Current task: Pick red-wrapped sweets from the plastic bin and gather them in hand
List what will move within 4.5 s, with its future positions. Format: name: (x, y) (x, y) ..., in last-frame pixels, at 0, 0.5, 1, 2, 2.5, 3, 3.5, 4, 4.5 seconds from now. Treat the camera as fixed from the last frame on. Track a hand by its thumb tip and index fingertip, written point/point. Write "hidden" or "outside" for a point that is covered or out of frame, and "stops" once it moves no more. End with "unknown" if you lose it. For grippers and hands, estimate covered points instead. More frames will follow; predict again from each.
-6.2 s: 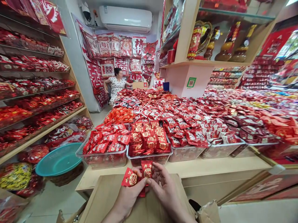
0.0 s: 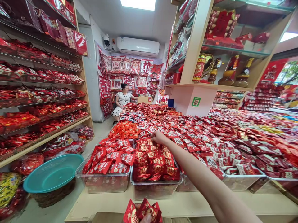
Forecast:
red-and-gold wrapped sweet: hidden hidden hidden (159, 183) (143, 146) (150, 150) (153, 151) (155, 154) (150, 151)
right hand: (150, 139)/(152, 139) (154, 142)/(156, 142) (160, 166)/(158, 165) (163, 186)/(161, 178) (146, 147)/(145, 141) (152, 153)/(151, 153) (158, 155)/(157, 154) (163, 162)/(161, 162) (154, 158)/(153, 154)

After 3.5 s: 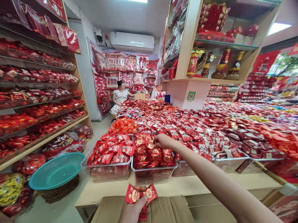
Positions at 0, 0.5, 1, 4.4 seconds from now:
bunch of red-wrapped sweets: (142, 196) (142, 196) (141, 196) (151, 201)
left hand: (149, 193)/(143, 191) (149, 193)/(143, 191) (149, 193)/(142, 191) (155, 196)/(156, 198)
right hand: (155, 146)/(154, 145) (159, 151)/(158, 151) (152, 149)/(150, 145) (161, 195)/(164, 194)

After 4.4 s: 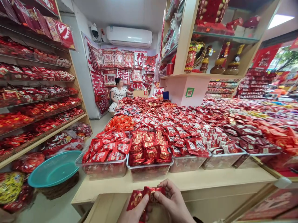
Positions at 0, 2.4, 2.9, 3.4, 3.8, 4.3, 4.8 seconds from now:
bunch of red-wrapped sweets: (145, 197) hidden hidden (144, 189) (145, 195) (148, 191) (144, 190)
right hand: (156, 191)/(159, 190) (154, 136)/(154, 137) (142, 179)/(138, 174) (153, 183)/(158, 186) (150, 186)/(149, 189) (148, 194)/(151, 188) (147, 197)/(145, 189)

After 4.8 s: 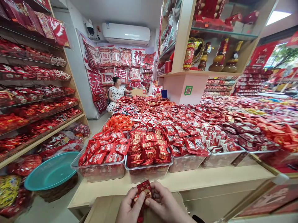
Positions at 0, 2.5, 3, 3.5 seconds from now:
bunch of red-wrapped sweets: (143, 193) hidden (141, 202) (146, 194)
right hand: (146, 201)/(144, 193) (156, 141)/(154, 136) (149, 193)/(144, 182) (153, 187)/(152, 192)

